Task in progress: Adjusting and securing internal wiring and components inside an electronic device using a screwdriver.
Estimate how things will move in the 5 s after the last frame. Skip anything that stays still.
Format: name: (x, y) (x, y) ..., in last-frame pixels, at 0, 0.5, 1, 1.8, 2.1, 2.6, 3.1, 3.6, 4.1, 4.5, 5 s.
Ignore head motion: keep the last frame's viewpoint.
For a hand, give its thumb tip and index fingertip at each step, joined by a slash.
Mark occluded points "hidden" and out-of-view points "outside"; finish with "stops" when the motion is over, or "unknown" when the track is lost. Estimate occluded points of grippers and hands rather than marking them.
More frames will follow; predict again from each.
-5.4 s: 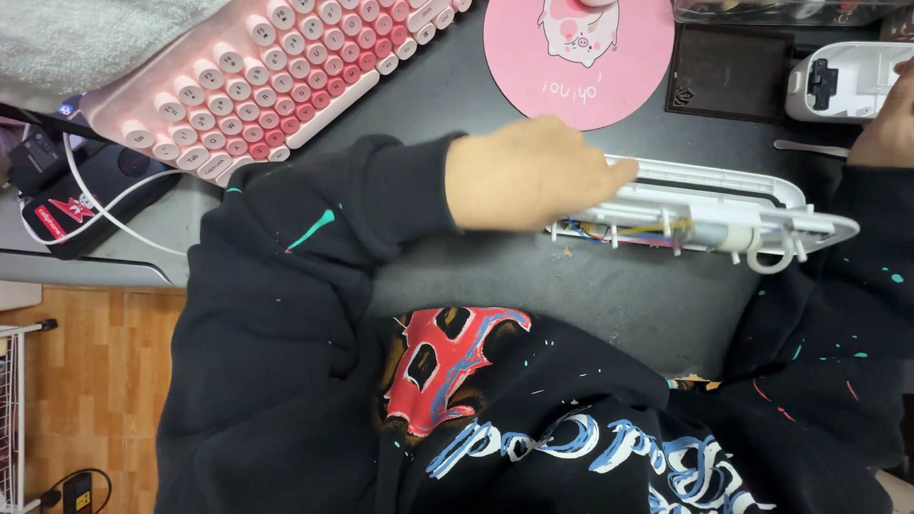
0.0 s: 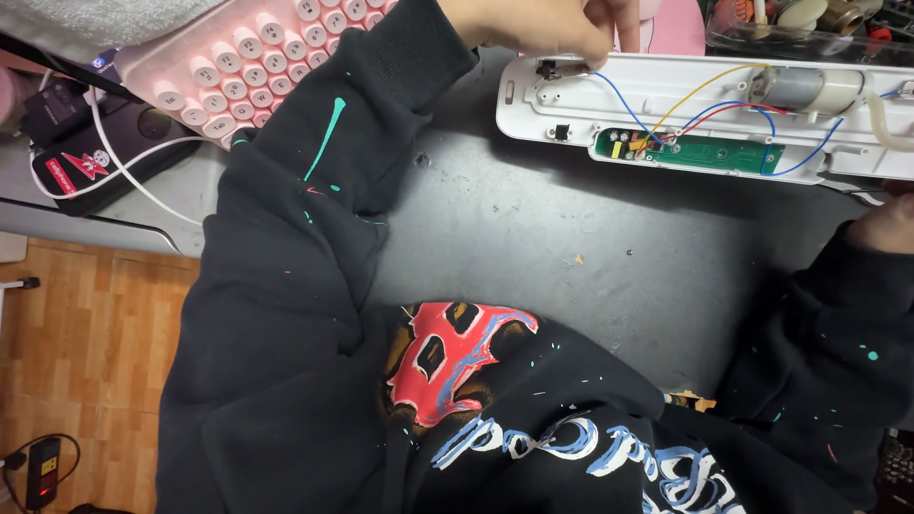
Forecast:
open white device housing with circuit board, motor and wires: (721, 117) (713, 126) (699, 138) (627, 156) stops
red and black screwdriver: hidden hidden hidden (816, 225) (811, 217) (707, 258) (689, 265) (683, 270) (705, 255) (700, 247) (695, 245)
left hand: (598, 62)/(627, 60) (578, 63)/(613, 62) (567, 70)/(605, 73) (528, 76)/(552, 99) (533, 67)/(560, 96) (617, 177)/(664, 180) (609, 176)/(619, 206) (600, 190)/(619, 213) (603, 183)/(619, 213) (603, 187)/(620, 213) (608, 191)/(623, 215)

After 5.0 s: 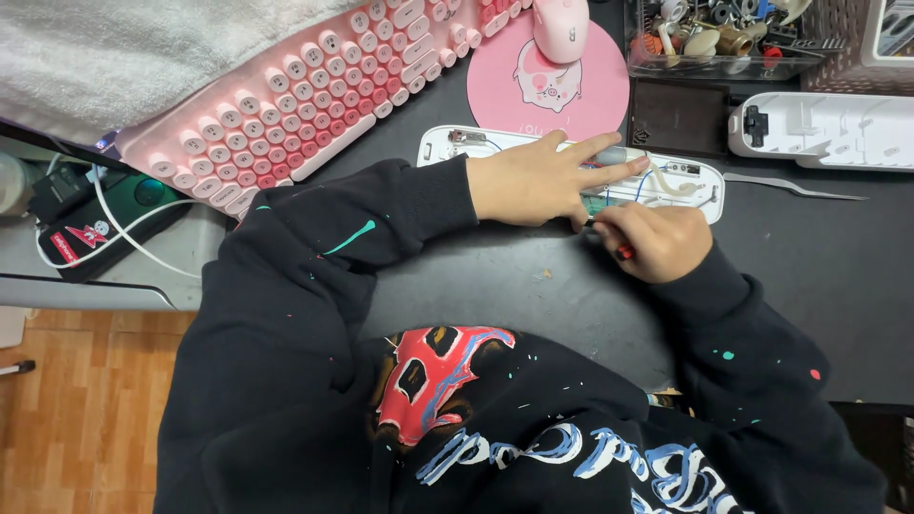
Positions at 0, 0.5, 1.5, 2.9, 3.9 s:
red and black screwdriver: (636, 248) (630, 240) (642, 235) (623, 225) (614, 216)
left hand: (556, 210)/(573, 229) (557, 210)/(571, 228) (558, 203)/(570, 229) (558, 201)/(575, 204) (557, 199)/(563, 201)
right hand: (602, 226)/(602, 217) (607, 220)/(604, 207) (618, 210)/(620, 205) (610, 214)/(597, 204) (602, 213)/(595, 210)

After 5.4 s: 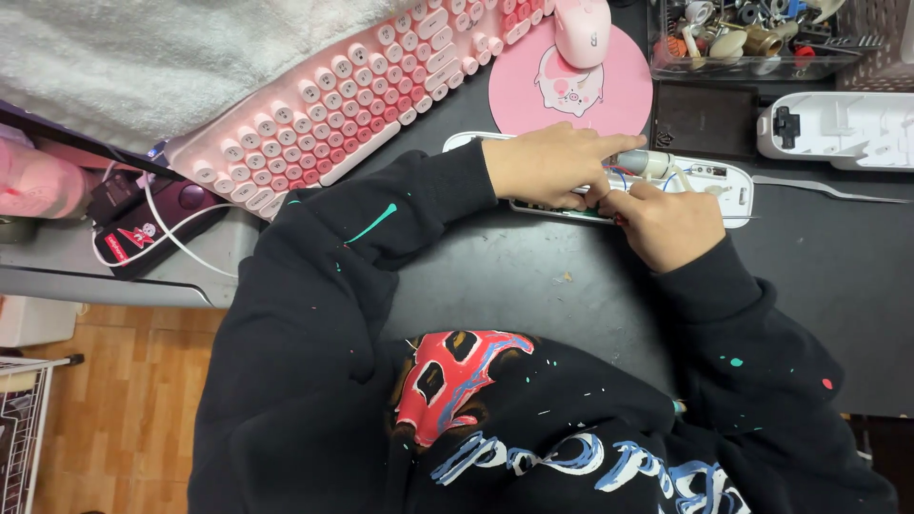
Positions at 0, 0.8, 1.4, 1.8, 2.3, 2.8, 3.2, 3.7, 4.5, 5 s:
open white device housing with circuit board, motor and wires: (600, 180) (597, 180) (596, 180) (595, 179) (594, 179) (597, 191) (601, 219) (599, 218) (614, 210) (630, 201)
red and black screwdriver: (633, 221) (638, 232) (639, 227) (635, 225) (725, 144) (728, 81) (722, 100) (662, 121) (680, 115) (654, 104)
left hand: (579, 204)/(582, 204) (578, 204)/(582, 206) (577, 203)/(582, 203) (575, 203)/(579, 203) (576, 192)/(573, 203) (582, 211)/(578, 214) (593, 235)/(582, 240) (591, 248)/(569, 253) (579, 247)/(604, 246) (608, 188)/(611, 183)
right hand: (626, 216)/(619, 210) (629, 229)/(615, 217) (630, 228)/(617, 211) (630, 226)/(618, 212) (705, 150)/(649, 131) (687, 105)/(687, 92) (674, 131)/(682, 122) (631, 148)/(643, 138) (657, 127)/(660, 129) (638, 117)/(626, 108)

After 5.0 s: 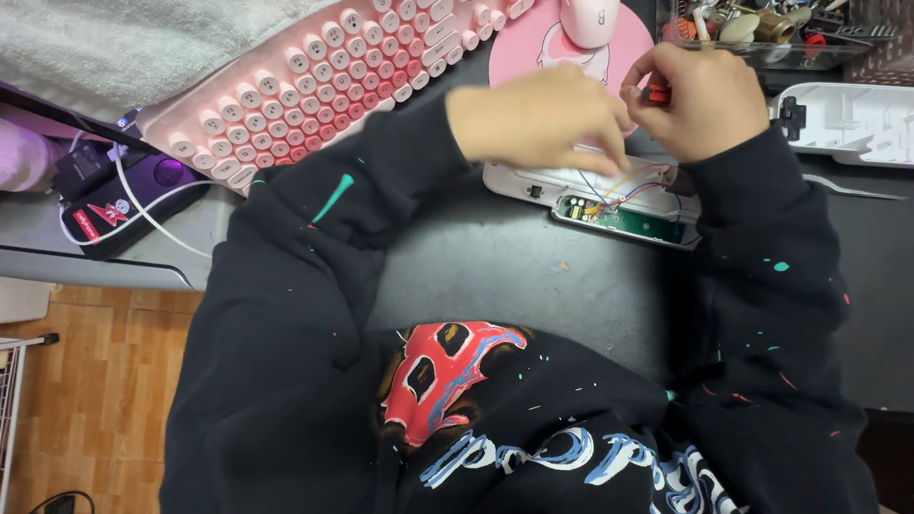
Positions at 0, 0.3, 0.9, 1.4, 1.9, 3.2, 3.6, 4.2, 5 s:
red and black screwdriver: (664, 90) (651, 102) (602, 136) (589, 145) (588, 143) (595, 150) (611, 138) stops
left hand: (614, 177)/(618, 172) (530, 109)/(542, 121) (520, 117)/(524, 130) (525, 117)/(530, 126) (526, 110)/(536, 120) (509, 131)/(520, 119) (522, 124)/(525, 127) (511, 125)/(522, 125) (525, 121)/(527, 127)
right hand: (647, 103)/(635, 93) (621, 101)/(617, 94) (576, 141)/(571, 134) (582, 155)/(559, 146) (577, 150)/(561, 145) (577, 139)/(563, 138) (581, 129)/(578, 129) stops

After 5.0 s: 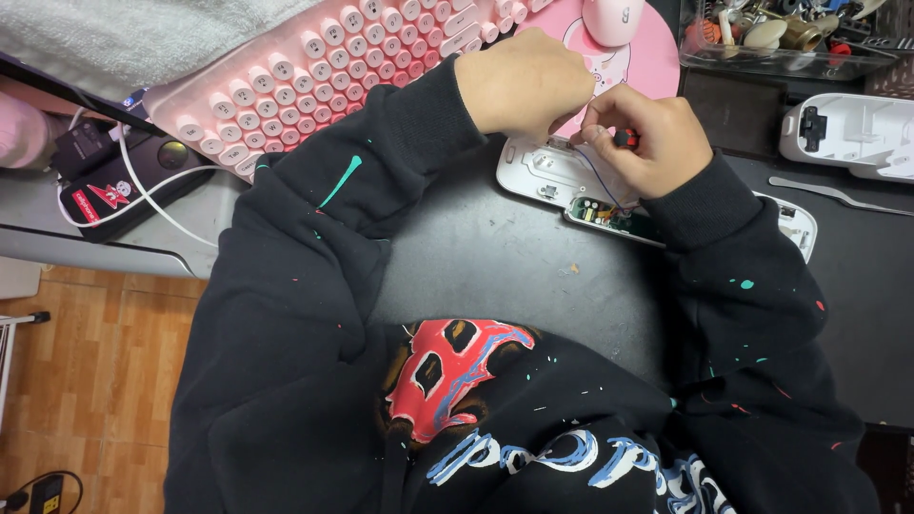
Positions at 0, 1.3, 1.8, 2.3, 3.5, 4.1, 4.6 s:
red and black screwdriver: (627, 138) (629, 136) (630, 136) (626, 139) (618, 148) (608, 159) (613, 152)

